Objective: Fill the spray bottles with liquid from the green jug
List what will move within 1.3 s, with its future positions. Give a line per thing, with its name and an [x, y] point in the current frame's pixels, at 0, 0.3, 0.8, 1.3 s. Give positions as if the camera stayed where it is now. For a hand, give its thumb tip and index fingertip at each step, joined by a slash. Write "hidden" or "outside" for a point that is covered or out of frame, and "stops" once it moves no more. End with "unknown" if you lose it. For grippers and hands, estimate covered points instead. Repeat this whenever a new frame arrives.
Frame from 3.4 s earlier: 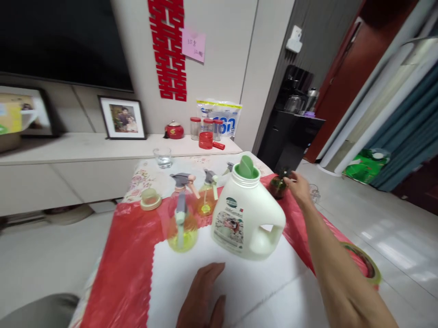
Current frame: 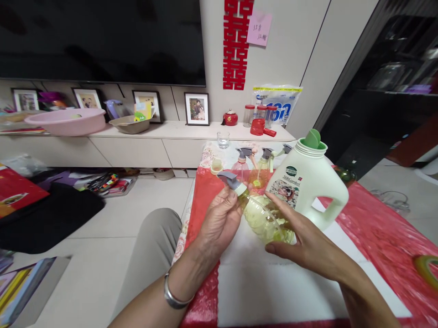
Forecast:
yellow translucent spray bottle: [268, 220] [276, 221] [332, 227] [298, 217]
grey trigger spray head with tube: [231, 180] [208, 166] [225, 188] [230, 195]
left hand: [242, 190]/[243, 183] [215, 173]/[211, 170] [234, 192]/[231, 195] [253, 209]/[245, 196]
right hand: [268, 243]/[267, 192] [279, 240]/[276, 194] [334, 254]/[329, 197] [298, 243]/[299, 190]

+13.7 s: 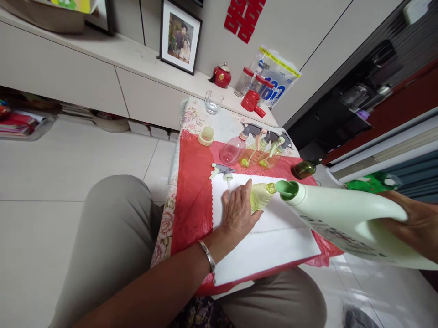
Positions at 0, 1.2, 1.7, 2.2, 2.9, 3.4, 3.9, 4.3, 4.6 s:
grey trigger spray head with tube: [222, 170] [222, 170] [222, 170] [222, 170] [221, 167] [256, 126] [283, 129] [286, 177] [272, 175]
pale green detergent jug: [359, 223] [300, 172] [306, 176] stops
right hand: [379, 219]/[383, 202] [300, 182]/[300, 184] [333, 201]/[335, 194] [349, 213]/[355, 206] [347, 211]/[351, 204] [344, 208]/[348, 204] [346, 210]/[349, 204] [335, 202]/[333, 196] [290, 197]/[287, 188]

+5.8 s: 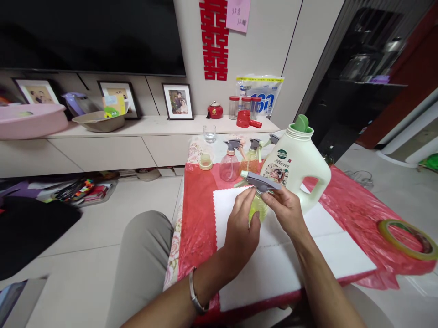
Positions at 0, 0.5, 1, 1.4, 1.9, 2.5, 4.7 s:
left hand: [254, 212]/[258, 190] [258, 204]/[257, 185] [258, 203]/[257, 183] [258, 202]/[259, 188] [256, 203]/[255, 185] [256, 205]/[255, 186] [248, 210]/[251, 200]

